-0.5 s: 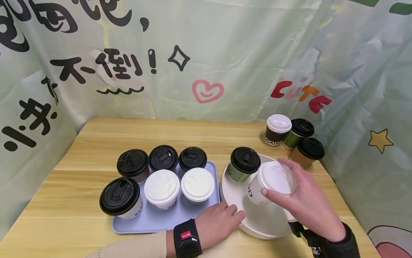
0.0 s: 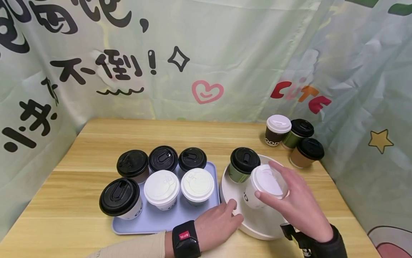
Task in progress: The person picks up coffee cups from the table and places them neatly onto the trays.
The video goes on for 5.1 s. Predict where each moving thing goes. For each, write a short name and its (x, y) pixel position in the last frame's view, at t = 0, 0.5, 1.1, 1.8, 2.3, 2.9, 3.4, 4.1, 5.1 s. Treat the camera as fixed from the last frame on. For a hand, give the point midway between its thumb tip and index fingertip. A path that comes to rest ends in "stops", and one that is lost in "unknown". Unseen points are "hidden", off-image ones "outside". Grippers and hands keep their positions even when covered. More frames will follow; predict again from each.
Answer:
white coffee cup with white lid: (263, 186) (260, 186) (255, 190) (248, 191) (246, 192) (243, 192) stops
left hand: (242, 223) (247, 229) stops
right hand: (267, 176) (266, 177) (257, 186) (249, 191) (246, 192) stops

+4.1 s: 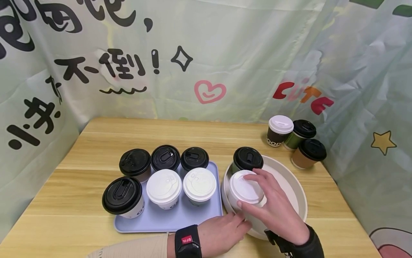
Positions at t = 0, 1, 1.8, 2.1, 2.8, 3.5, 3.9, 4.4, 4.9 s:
right hand: (245, 193) (245, 192) (245, 192) (245, 192) (254, 191) (305, 157) (315, 148) (313, 150) (313, 151)

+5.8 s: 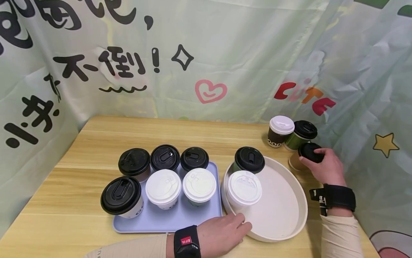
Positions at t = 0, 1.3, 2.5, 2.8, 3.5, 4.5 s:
brown coffee cup with black lid: (305, 157) (302, 155) (283, 169) (282, 169) (279, 170) (277, 171)
right hand: (315, 155) (315, 146) (293, 160) (291, 160) (285, 162) (282, 163)

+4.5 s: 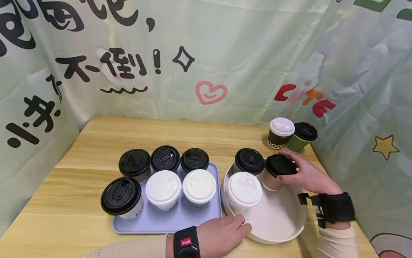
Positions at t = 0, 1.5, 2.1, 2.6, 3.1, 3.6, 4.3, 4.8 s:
right hand: (283, 165) (277, 164) (278, 163) (287, 157) (297, 148) (295, 128) (281, 133) (283, 132)

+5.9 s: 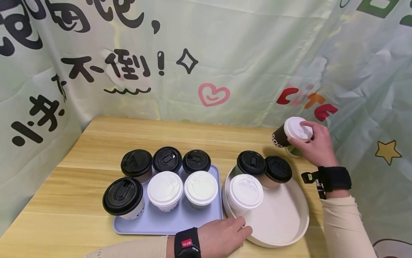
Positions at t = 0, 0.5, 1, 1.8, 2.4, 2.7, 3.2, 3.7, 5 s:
black coffee cup with white lid: (290, 133) (309, 137) (322, 148) (302, 186) (289, 195) (285, 196) (281, 197) stops
right hand: (301, 132) (322, 135) (339, 148) (316, 189) (301, 200) (295, 202) (288, 203) (284, 203) (285, 203)

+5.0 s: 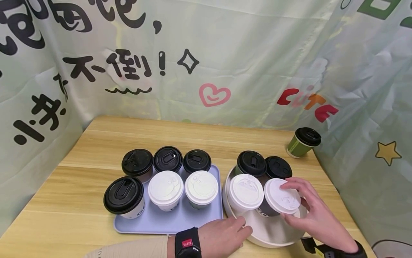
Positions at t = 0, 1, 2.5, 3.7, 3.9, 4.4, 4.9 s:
right hand: (285, 204) (284, 208) (285, 209) (317, 174) (322, 160) (325, 140) (313, 139)

